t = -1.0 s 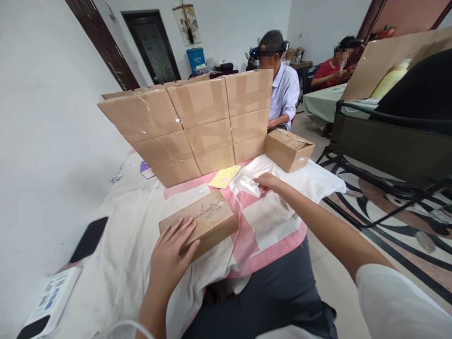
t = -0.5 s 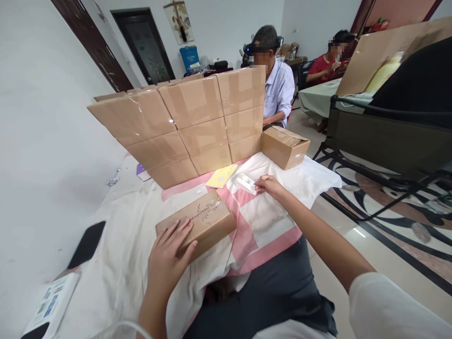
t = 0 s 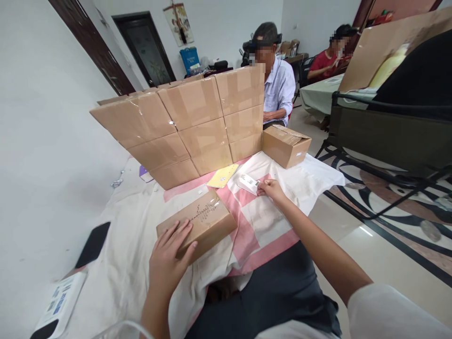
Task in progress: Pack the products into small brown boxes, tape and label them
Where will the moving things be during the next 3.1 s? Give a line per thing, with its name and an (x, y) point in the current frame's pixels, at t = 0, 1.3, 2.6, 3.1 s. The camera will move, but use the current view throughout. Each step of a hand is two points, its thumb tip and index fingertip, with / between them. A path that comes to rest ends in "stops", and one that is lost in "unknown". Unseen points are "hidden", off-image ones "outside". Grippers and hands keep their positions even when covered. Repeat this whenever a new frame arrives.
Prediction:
left hand: (193, 241)/(193, 225) (195, 225)/(196, 232) (182, 227)/(175, 215) (112, 225)/(109, 227)
right hand: (253, 184)/(268, 187) (219, 206)/(221, 204) (201, 220)/(197, 208) (203, 219)/(198, 207)

